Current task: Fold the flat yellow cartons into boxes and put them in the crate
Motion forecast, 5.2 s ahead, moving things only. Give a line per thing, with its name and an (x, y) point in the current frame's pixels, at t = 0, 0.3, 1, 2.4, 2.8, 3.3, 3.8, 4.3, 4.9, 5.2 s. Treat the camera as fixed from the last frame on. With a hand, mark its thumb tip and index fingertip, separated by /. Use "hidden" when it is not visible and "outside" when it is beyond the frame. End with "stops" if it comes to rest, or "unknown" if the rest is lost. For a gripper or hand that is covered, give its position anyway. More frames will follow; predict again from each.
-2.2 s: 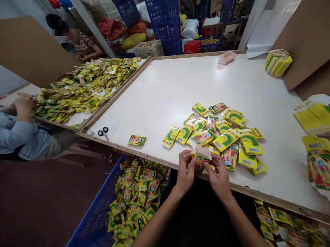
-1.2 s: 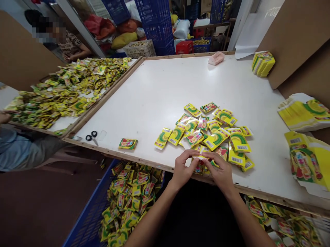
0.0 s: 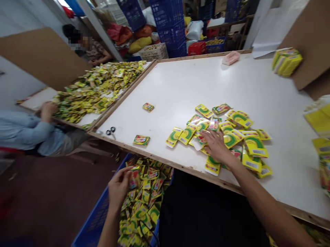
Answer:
yellow carton: (205, 139) (207, 137) (217, 164) (214, 163) (213, 163) hidden hidden hidden hidden hidden
yellow carton: (256, 147) (256, 147) (256, 147) (256, 147) (256, 147) (259, 140) (208, 152) (212, 161) stops
left hand: (132, 171)/(132, 167) (130, 177)/(128, 173) (215, 165)/(215, 153) (216, 154)/(216, 153) (209, 155)/(211, 152) (147, 157)/(145, 153) (213, 154)/(210, 147) (210, 158)/(210, 153) (210, 156)/(212, 154) (211, 155)/(211, 153)
right hand: (207, 145)/(200, 135) (202, 144)/(205, 133) (224, 164)/(222, 158) (220, 153)/(218, 155) (225, 158)/(221, 153) (254, 145)/(268, 138) (213, 170)/(211, 160) (219, 157)/(214, 154) (215, 158)/(212, 155) (216, 156)/(214, 155)

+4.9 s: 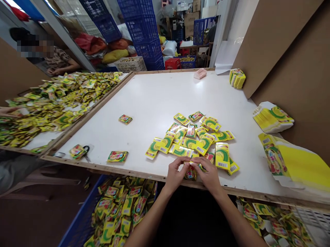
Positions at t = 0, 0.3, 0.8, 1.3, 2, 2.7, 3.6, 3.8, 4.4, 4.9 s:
yellow carton: (190, 171) (190, 170) (184, 170) (123, 193) hidden hidden hidden hidden hidden hidden
yellow carton: (222, 156) (222, 156) (222, 156) (224, 156) (208, 162) (193, 166) (189, 171) (189, 170) (189, 172) (132, 184)
yellow carton: (233, 167) (233, 167) (233, 167) (233, 167) (233, 167) (233, 167) (233, 167) (233, 167) (233, 167) (219, 163)
left hand: (189, 163)/(191, 161) (190, 162)/(191, 160) (181, 163)/(182, 160) (115, 187)/(115, 183) (211, 171)/(207, 156) (193, 164)/(185, 153) (188, 163)/(189, 159) (188, 162)/(189, 160) (189, 167)/(192, 164) (129, 174)/(126, 167)
right hand: (194, 164)/(191, 162) (194, 162)/(193, 162) (202, 162)/(201, 157) (222, 156)/(235, 149) (210, 164)/(212, 160) (198, 165)/(197, 157) (192, 164)/(190, 162) (192, 162)/(191, 162) (195, 168)/(191, 165) (216, 165)/(221, 155)

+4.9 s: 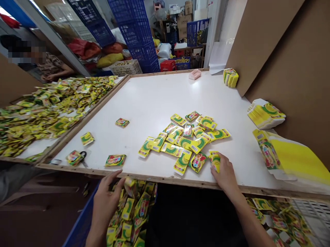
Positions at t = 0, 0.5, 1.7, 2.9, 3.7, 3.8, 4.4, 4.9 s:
yellow carton: (215, 161) (201, 166) (202, 169) hidden hidden hidden hidden hidden
yellow carton: (200, 143) (200, 143) (200, 143) (189, 148) (186, 166) (186, 167) (187, 170) (186, 171)
left hand: (126, 177)/(124, 171) (198, 169)/(193, 156) (201, 164)/(202, 161) (164, 178)/(158, 167) (186, 166)/(187, 162) (185, 165)/(186, 162) (186, 164)/(186, 161) (185, 169)/(186, 164)
right hand: (213, 163)/(218, 153) (205, 166)/(208, 157) (205, 165)/(203, 161) (197, 147)/(199, 150) (192, 163)/(188, 162) (192, 162)/(187, 161) (190, 163)/(189, 162) (191, 168)/(188, 167)

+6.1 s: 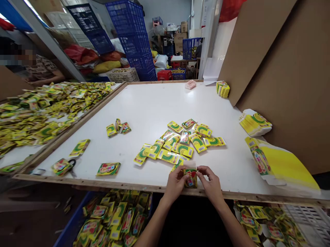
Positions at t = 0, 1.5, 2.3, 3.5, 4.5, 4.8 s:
yellow carton: (190, 176) (191, 172) (99, 208) hidden hidden hidden
yellow carton: (177, 167) hidden (176, 171) (187, 175) (186, 177) (152, 187)
left hand: (191, 176)/(190, 172) (191, 168)/(192, 168) (84, 213)/(77, 208) (186, 171)/(185, 164) (186, 172)/(187, 170) (148, 180)/(151, 178)
right hand: (197, 174)/(197, 170) (197, 168)/(196, 169) (178, 182)/(173, 172) (191, 169)/(188, 166) (190, 172)/(187, 171) (193, 170)/(190, 168)

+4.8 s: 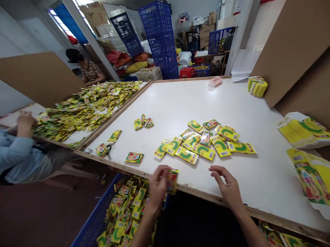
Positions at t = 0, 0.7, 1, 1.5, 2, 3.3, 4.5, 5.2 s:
yellow carton: (134, 158) (162, 158) (207, 170) (209, 178) (214, 181) hidden hidden hidden
yellow carton: (205, 152) (205, 152) (205, 152) (205, 152) (205, 152) (207, 154) (208, 176) (208, 179)
left hand: (167, 172)/(170, 171) (171, 165)/(157, 151) (208, 180)/(200, 160) (207, 175)/(206, 165) (212, 173)/(214, 169) (160, 177)/(159, 172) (207, 171)/(205, 162) (207, 169)/(208, 168)
right hand: (213, 172)/(210, 168) (204, 172)/(203, 167) (209, 171)/(213, 163) (212, 170)/(209, 169) (216, 173)/(212, 171) (204, 159)/(207, 151) (213, 168)/(210, 162) (211, 169)/(209, 170)

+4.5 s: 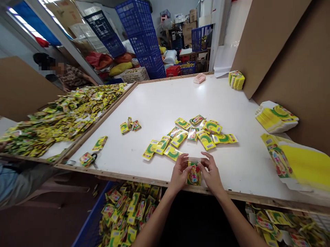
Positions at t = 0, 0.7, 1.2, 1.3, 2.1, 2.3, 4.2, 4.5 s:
yellow carton: (206, 140) (206, 140) (206, 140) (206, 140) (200, 159) (199, 168) (131, 200) hidden
left hand: (193, 167)/(191, 158) (193, 165)/(194, 163) (193, 169)/(194, 167) (192, 170)/(195, 168) (166, 175)/(165, 169) (197, 172)/(193, 161) (128, 193)/(132, 190) (150, 192)/(149, 187)
right hand: (198, 163)/(196, 157) (197, 164)/(195, 165) (197, 167)/(196, 168) (197, 171)/(196, 170) (202, 157)/(203, 151) (203, 172)/(207, 161) (212, 174)/(211, 169) (206, 173)/(207, 170)

